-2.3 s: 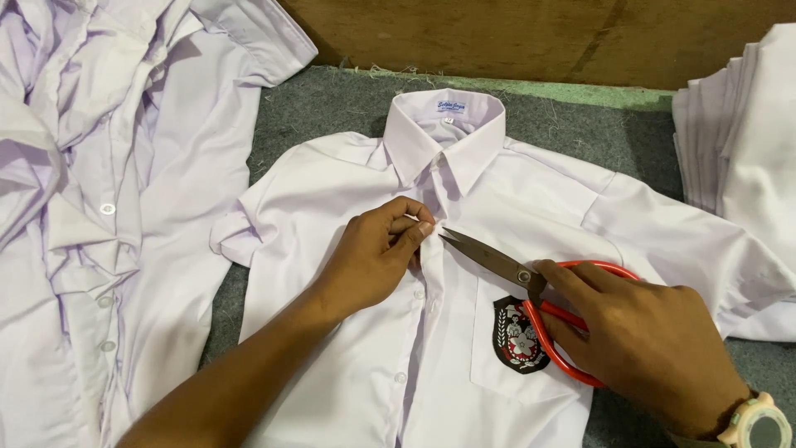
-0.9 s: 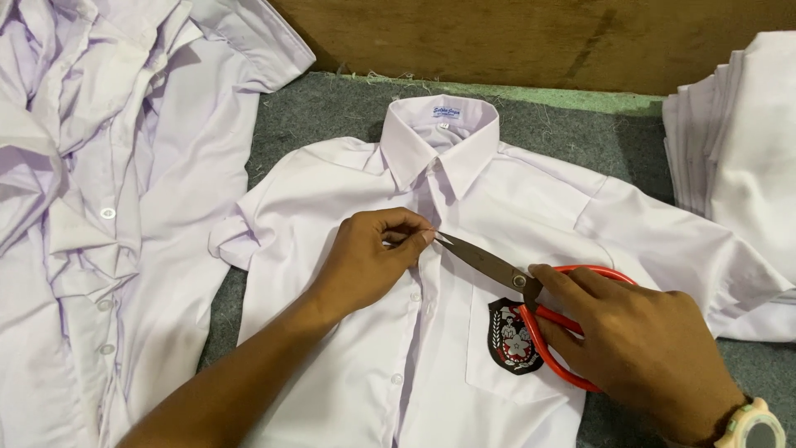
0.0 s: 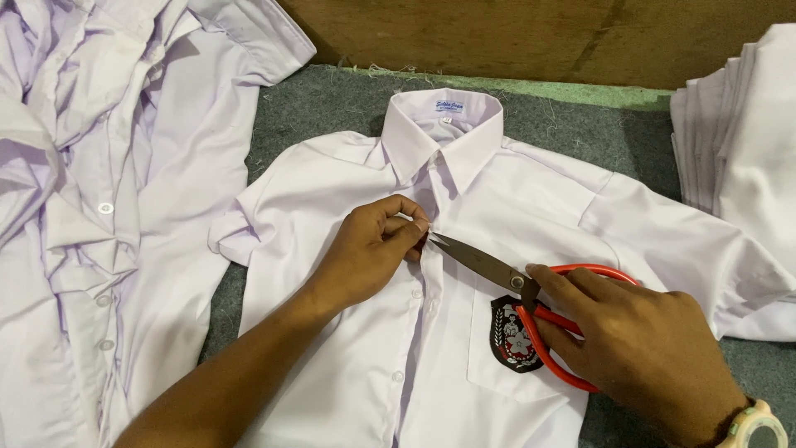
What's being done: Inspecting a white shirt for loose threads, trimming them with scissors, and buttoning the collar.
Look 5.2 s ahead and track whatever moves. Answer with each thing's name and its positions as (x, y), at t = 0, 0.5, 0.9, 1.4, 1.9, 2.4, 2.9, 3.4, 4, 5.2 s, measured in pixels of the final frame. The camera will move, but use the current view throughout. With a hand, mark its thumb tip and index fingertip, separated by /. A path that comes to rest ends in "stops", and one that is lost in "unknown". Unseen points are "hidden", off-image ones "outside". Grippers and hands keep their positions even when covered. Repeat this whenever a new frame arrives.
red-handled scissors: (520, 284) (521, 281) (523, 279) (526, 278) (528, 274) (527, 275) (526, 278) (525, 276) (522, 276) (553, 246)
left hand: (420, 228)/(427, 230) (428, 250)/(434, 230) (429, 251)/(437, 228) (427, 253)/(441, 232) (430, 253)/(443, 235) (429, 253)/(444, 237) (430, 255)/(444, 238) (435, 255)/(446, 231) (437, 259)/(445, 233) (437, 236)/(443, 238)
right hand: (548, 321)/(543, 273) (548, 318)/(543, 273) (552, 318)/(547, 273) (555, 313)/(543, 270) (556, 306)/(547, 260) (554, 306)/(546, 257) (557, 316)/(545, 259) (551, 311)/(544, 266) (549, 307)/(541, 252) (530, 284)/(539, 243)

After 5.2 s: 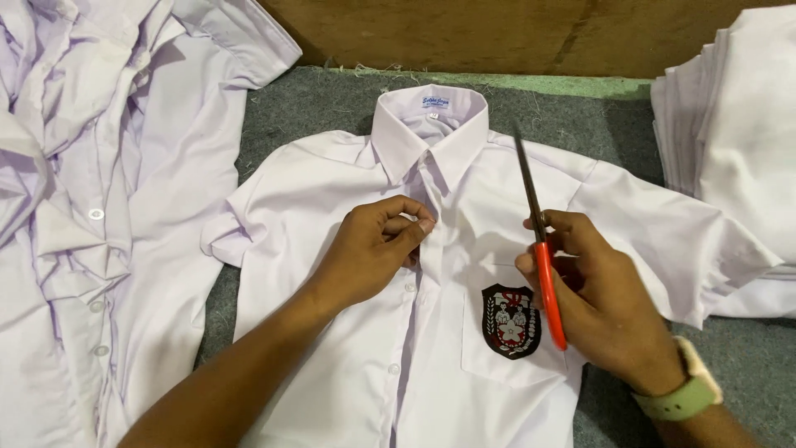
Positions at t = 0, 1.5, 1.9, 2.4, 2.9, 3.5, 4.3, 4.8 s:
red-handled scissors: (540, 236) (499, 211) (500, 212) (524, 219) (566, 251) (543, 260) (537, 262) (534, 260)
white shirt with pocket crest: (418, 286) (436, 297) (435, 298) (432, 295) (431, 289) stops
left hand: (428, 230)/(433, 232) (457, 236)/(463, 239) (451, 222)/(454, 230) (462, 260)/(465, 215) (454, 262)/(466, 211) (452, 252)/(464, 208) stops
right hand: (519, 274)/(527, 233) (484, 251)/(495, 212) (483, 250)/(496, 212) (500, 251)/(507, 220) (580, 298)/(578, 248) (568, 306)/(559, 255) (565, 301)/(555, 254) (562, 301)/(552, 248)

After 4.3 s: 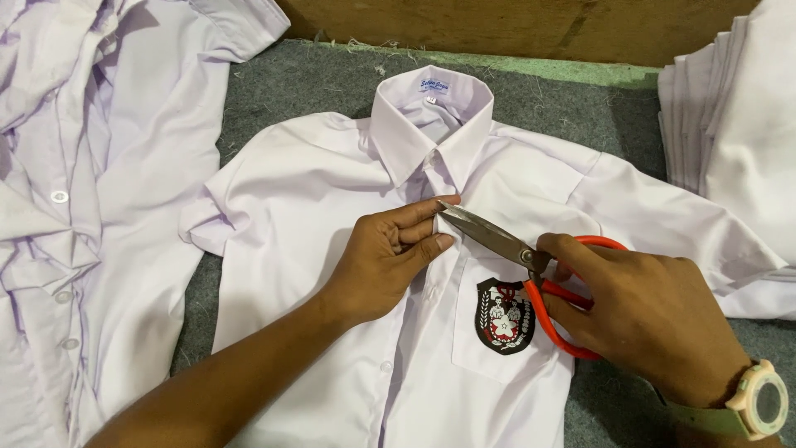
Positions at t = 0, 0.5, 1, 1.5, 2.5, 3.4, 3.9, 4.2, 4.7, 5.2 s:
red-handled scissors: (531, 259) (528, 256) (528, 252) (553, 262) (521, 305) (468, 304) (459, 295) (457, 293) (455, 290) (513, 254)
left hand: (444, 248)/(457, 198) (445, 248)/(458, 200) (443, 250)/(457, 198) (427, 227)/(434, 193) (412, 210)/(415, 201) (395, 210)/(392, 210) (400, 216)/(401, 211) (398, 214)/(402, 209) (396, 215)/(400, 211) (345, 164)/(349, 160)
right hand: (558, 300)/(550, 251) (555, 300)/(548, 245) (554, 292)/(547, 240) (550, 307)/(529, 262) (537, 306)/(497, 338) (488, 303)/(444, 331) (471, 301)/(432, 315) (469, 298)/(432, 315) (462, 296)/(431, 317) (553, 259)/(475, 268)

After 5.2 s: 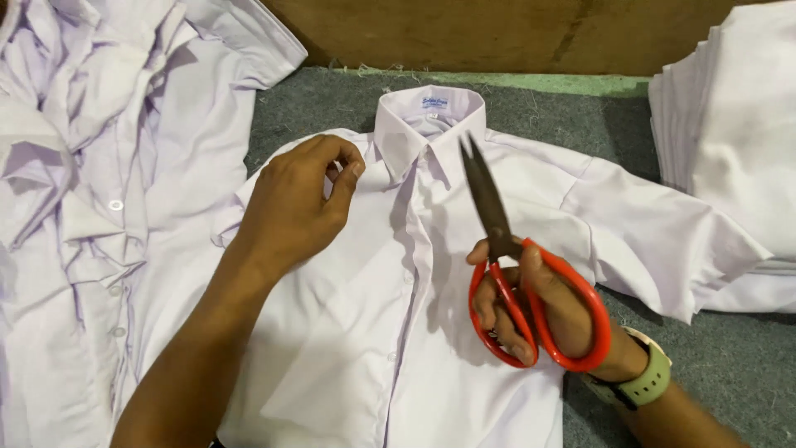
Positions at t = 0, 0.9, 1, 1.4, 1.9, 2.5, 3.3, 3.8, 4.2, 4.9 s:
red-handled scissors: (502, 244) (512, 249) (503, 260) (475, 275) (474, 275) (481, 290) (500, 301) (501, 296) (498, 296) (493, 295)
white shirt with pocket crest: (420, 284) (429, 296) (428, 290) (413, 271) stops
left hand: (352, 171)/(354, 168) (404, 225)/(412, 219) (404, 225)/(406, 223) (397, 228)/(403, 226) (399, 232)/(403, 227) (398, 230)/(406, 225) (397, 230)/(407, 222) stops
right hand: (537, 246)/(470, 259) (541, 252)/(481, 259) (523, 263)/(470, 277) (488, 279)/(450, 293) (485, 281)/(448, 291) (503, 296)/(456, 311) (524, 305)/(488, 334) (528, 293)/(486, 329) (524, 291)/(481, 328) (521, 295)/(478, 329)

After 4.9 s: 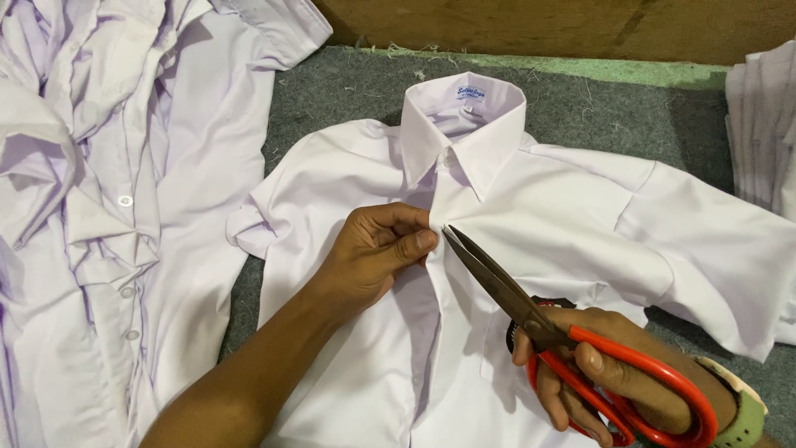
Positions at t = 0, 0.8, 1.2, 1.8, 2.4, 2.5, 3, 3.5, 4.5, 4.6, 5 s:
red-handled scissors: (542, 331) (527, 338) (517, 339) (506, 346) (507, 355) (503, 353) (505, 350) (504, 358) (549, 338) (570, 332) (514, 315)
left hand: (429, 246)/(437, 229) (426, 245)/(431, 227) (428, 245)/(432, 228) (426, 243)/(432, 226) (426, 242)/(435, 229) (426, 242)/(436, 229) (429, 243)/(438, 231) (426, 249)/(436, 235) (442, 249)/(453, 239) (445, 253)/(455, 246) (438, 251)/(445, 242)
right hand: (581, 341)/(520, 365) (557, 347)/(498, 362) (545, 355)/(488, 365) (539, 363)/(478, 372) (541, 375)/(479, 379) (539, 374)/(475, 378) (542, 371)/(478, 378) (545, 377)/(479, 386) (522, 368)/(509, 315) (533, 362)/(530, 301) (521, 358)/(526, 301)

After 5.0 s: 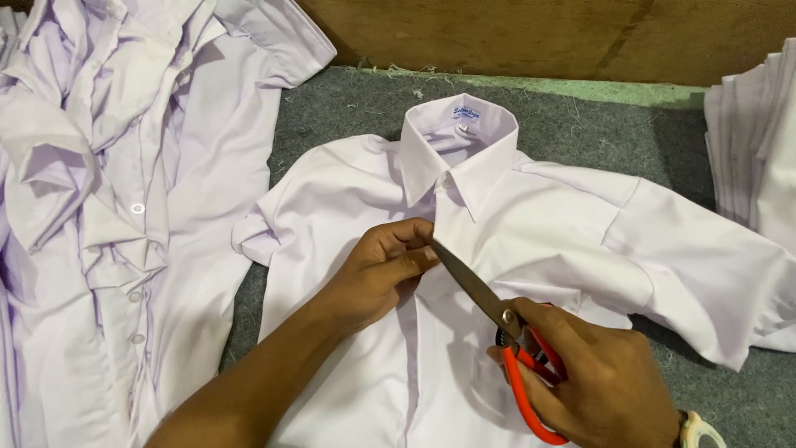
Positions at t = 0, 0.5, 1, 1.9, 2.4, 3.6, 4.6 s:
red-handled scissors: (510, 320) (515, 308) (517, 307) (513, 310) (514, 309) (688, 191) (619, 93)
white shirt with pocket crest: (432, 304) (432, 300) (432, 297) (433, 301) (433, 299) (443, 311) (445, 324)
left hand: (435, 258)/(443, 249) (429, 242)/(440, 238) (428, 241)/(441, 234) (429, 246)/(437, 238) (430, 246)/(438, 235) (457, 268)/(440, 275) (408, 214)/(416, 194)
right hand: (517, 362)/(521, 306) (533, 339)/(544, 288) (533, 335)/(548, 285) (522, 339)/(537, 289) (522, 338)/(536, 288) (674, 249)/(717, 179) (644, 119)/(637, 87)

